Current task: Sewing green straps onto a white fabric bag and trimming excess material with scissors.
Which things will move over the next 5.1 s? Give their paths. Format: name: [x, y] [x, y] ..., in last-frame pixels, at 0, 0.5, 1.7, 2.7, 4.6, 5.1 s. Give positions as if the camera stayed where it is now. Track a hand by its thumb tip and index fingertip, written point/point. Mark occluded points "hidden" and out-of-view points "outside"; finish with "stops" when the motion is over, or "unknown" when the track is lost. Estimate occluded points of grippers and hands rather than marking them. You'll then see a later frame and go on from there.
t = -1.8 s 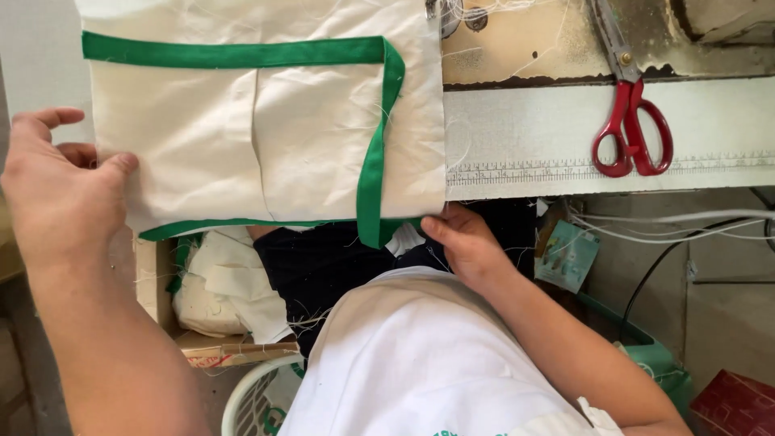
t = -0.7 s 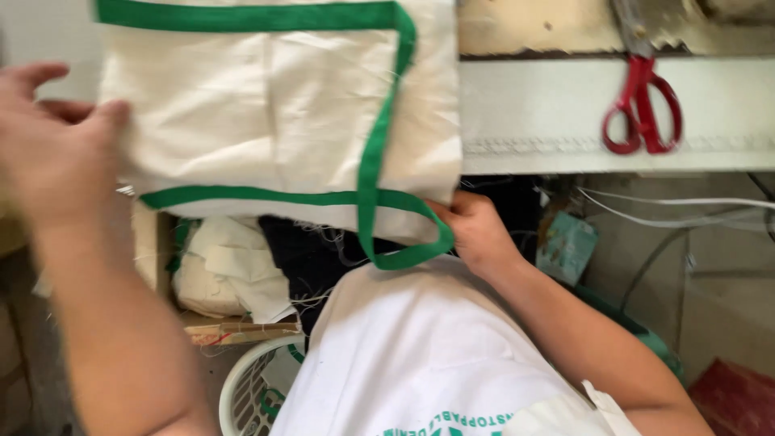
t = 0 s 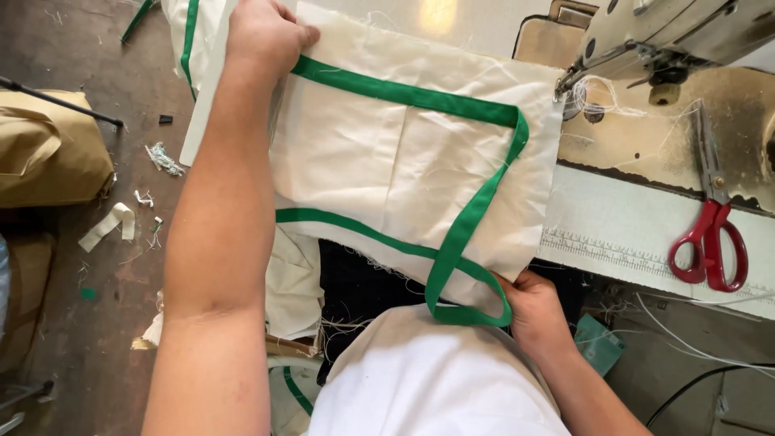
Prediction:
white fabric bag with green straps: [400, 163] [394, 164] [385, 147] [372, 142] hidden hidden
red-handled scissors: [714, 203] [714, 203] [714, 203] [714, 203] [713, 171] [678, 135]
left hand: [319, 37]/[294, 36] [313, 39]/[298, 38] [398, 32]/[371, 24] [540, 203]/[533, 140] unknown
right hand: [488, 277]/[485, 271] [483, 275]/[480, 273] [469, 277]/[473, 272] [548, 206]/[566, 172] [684, 195]/[696, 210] [673, 85]/[660, 125]

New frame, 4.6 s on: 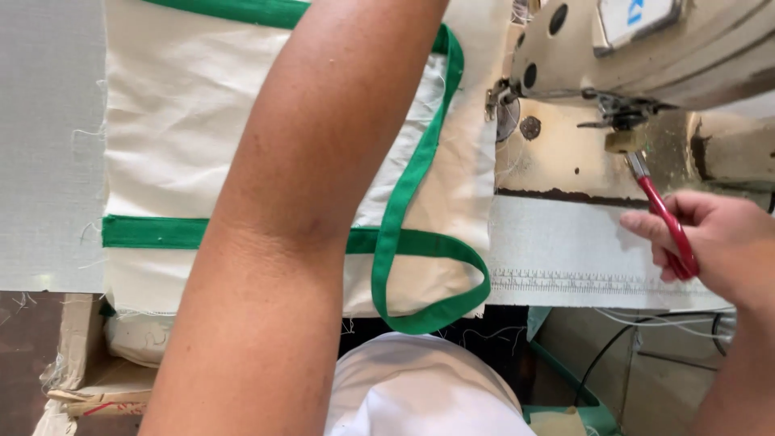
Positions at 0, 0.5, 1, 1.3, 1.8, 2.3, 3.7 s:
white fabric bag with green straps: hidden hidden [312, 175] [312, 175] [288, 176] [273, 163] [294, 130]
red-handled scissors: [648, 188] [607, 139] [655, 161] [658, 173] [644, 176] stops
right hand: [625, 221]/[636, 235] [605, 94]/[592, 132] [627, 202]/[651, 198] [604, 232]/[625, 210] [491, 326]/[491, 317] [487, 323]/[483, 334] [492, 267]/[488, 262]

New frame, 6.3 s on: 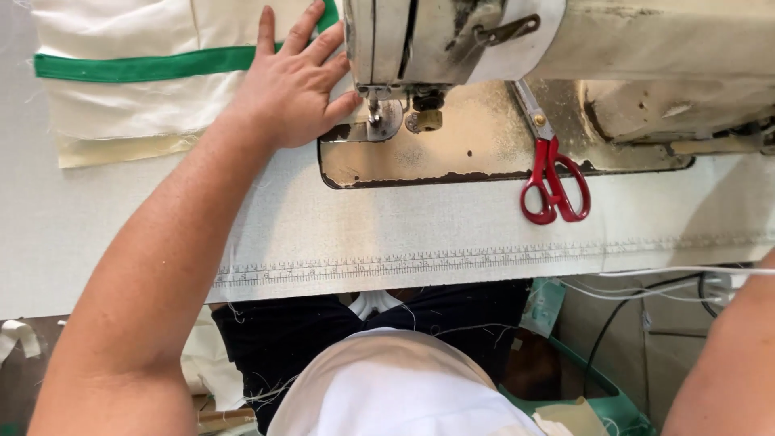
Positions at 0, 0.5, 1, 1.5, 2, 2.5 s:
white fabric bag with green straps: [194, 55] [194, 59] [69, 188] [133, 254] [116, 259] [156, 218]
red-handled scissors: [545, 139] [545, 139] [545, 139] [549, 144] [356, 263] [510, 219]
left hand: [363, 88]/[354, 51] [366, 79]/[361, 43] [218, 65]/[186, 39] [286, 140]/[284, 107] [279, 227]/[274, 182] [237, 94]/[232, 79]

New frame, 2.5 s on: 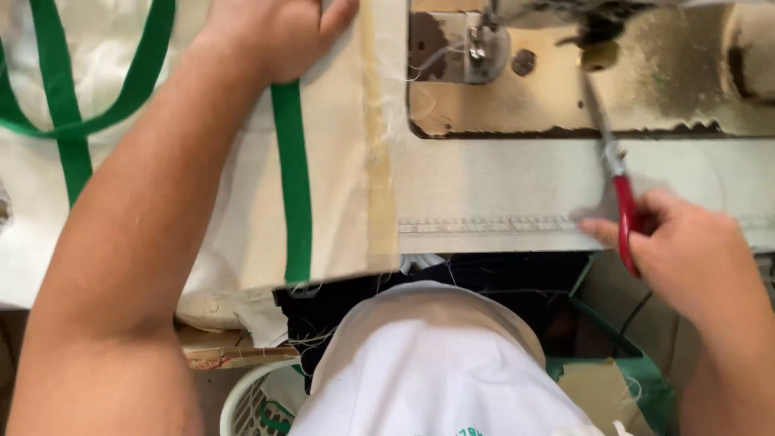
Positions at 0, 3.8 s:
red-handled scissors: [619, 176] [674, 143]
left hand: [322, 3]/outside [416, 94]/[374, 24]
right hand: [575, 224]/[608, 237] [585, 181]/[598, 143]

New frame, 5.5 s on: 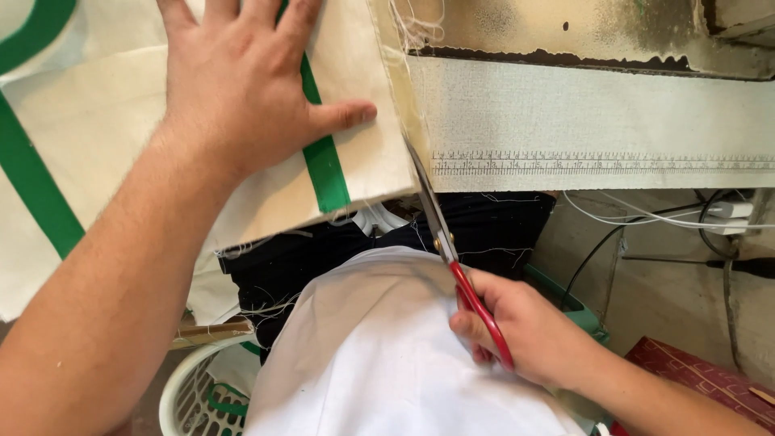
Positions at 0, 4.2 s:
white fabric bag with green straps: [157, 115] [125, 52]
red-handled scissors: [451, 260] [352, 67]
left hand: [378, 108]/outside outside
right hand: [447, 317]/[470, 321] [371, 160]/[401, 188]

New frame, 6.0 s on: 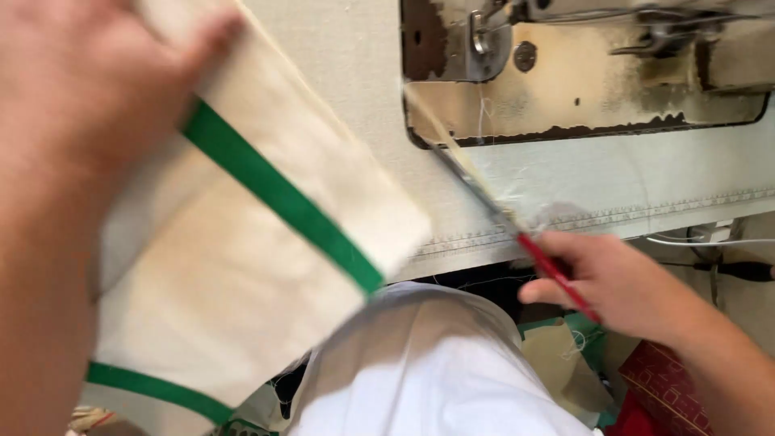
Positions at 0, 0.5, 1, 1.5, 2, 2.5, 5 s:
white fabric bag with green straps: [194, 218] [200, 122] [209, 179] [257, 203] [247, 223] [373, 206] [165, 219]
red-handled scissors: [518, 233] [739, 35] outside outside outside outside hidden
pale yellow fabric strip: [438, 127] [538, 138] [642, 148] [751, 160] [751, 160] hidden hidden
left hand: [279, 51]/outside [354, 11]/outside [349, 78]/outside [150, 98]/outside outside unknown
right hand: [508, 273]/[537, 272] [642, 72]/[671, 48] [588, 35]/[589, 34] [484, 212]/[506, 186] [554, 228]/[604, 204] [662, 203]/[738, 195] outside/[497, 393]

